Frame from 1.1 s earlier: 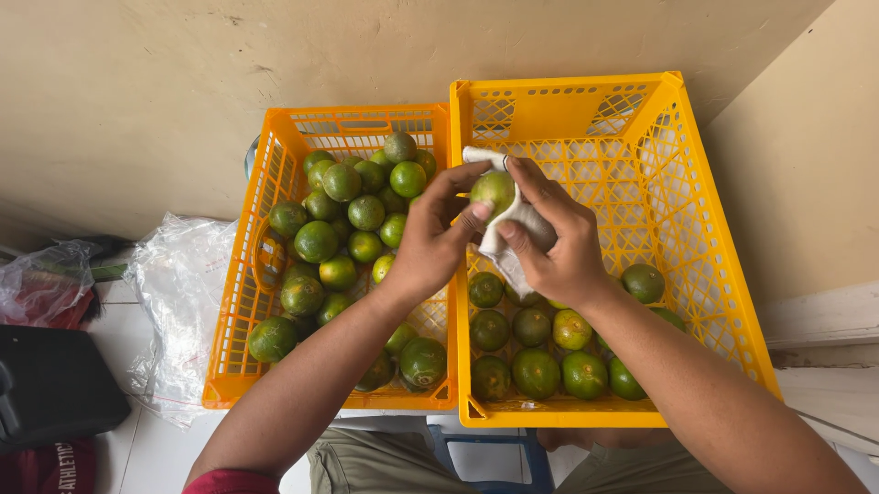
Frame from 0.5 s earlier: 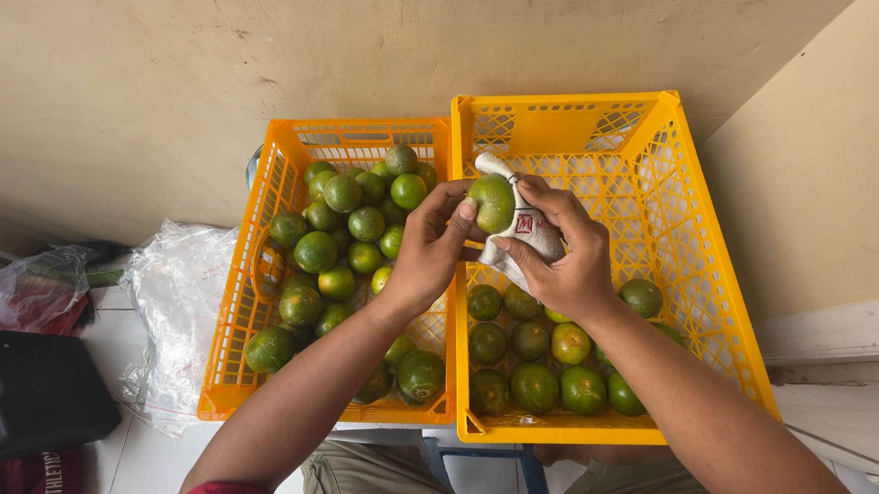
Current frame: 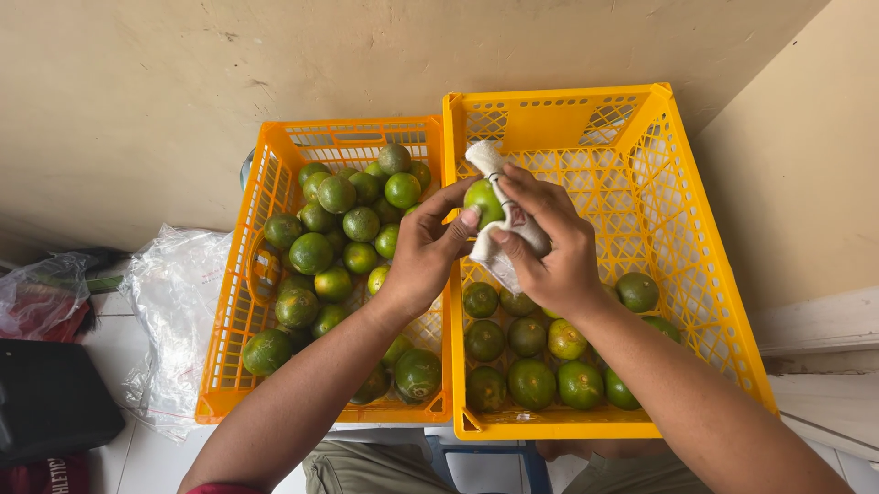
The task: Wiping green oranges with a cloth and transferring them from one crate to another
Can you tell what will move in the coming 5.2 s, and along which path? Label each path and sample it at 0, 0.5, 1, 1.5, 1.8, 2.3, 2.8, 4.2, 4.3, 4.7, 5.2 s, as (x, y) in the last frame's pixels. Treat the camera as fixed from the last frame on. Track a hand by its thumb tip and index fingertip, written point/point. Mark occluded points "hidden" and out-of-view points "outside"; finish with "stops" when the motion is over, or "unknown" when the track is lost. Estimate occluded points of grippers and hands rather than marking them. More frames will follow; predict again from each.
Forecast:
white cloth: (508, 228) (508, 237) (510, 241) (507, 235) (516, 250) (505, 246) (503, 238) (505, 247) (504, 238) stops
left hand: (472, 209)/(477, 181) (486, 217)/(488, 177) (475, 211)/(481, 194) (481, 219)/(475, 204) (497, 232)/(492, 179) (480, 217)/(478, 179) (466, 212)/(457, 177) (476, 215)/(482, 180) (457, 202)/(471, 177) (474, 214)/(481, 183) (476, 213)/(472, 206)
right hand: (495, 225)/(500, 177) (508, 222)/(512, 174) (514, 216)/(509, 177) (496, 231)/(505, 181) (527, 207)/(506, 164) (501, 230)/(503, 172) (496, 231)/(501, 174) (499, 228)/(508, 170) (490, 239)/(504, 175) stops

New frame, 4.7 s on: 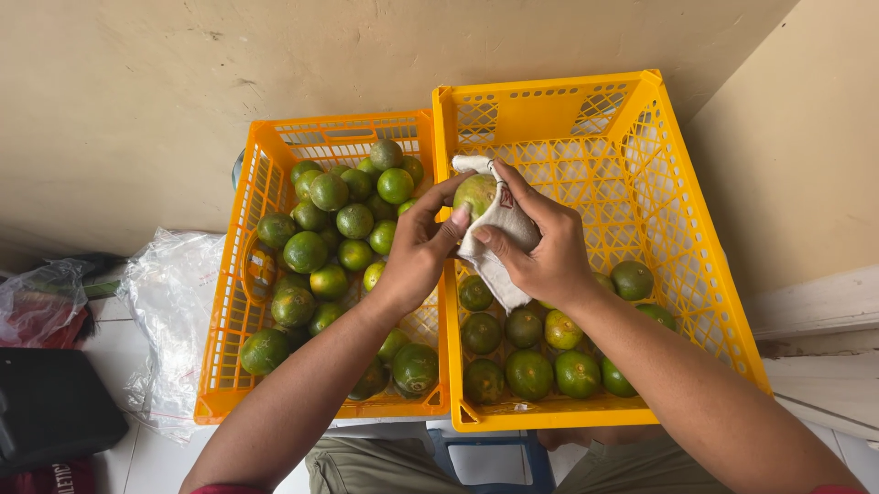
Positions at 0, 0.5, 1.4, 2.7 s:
left hand: (467, 207)/(473, 176) (469, 206)/(465, 198) (478, 216)/(469, 184) (468, 212)/(477, 170)

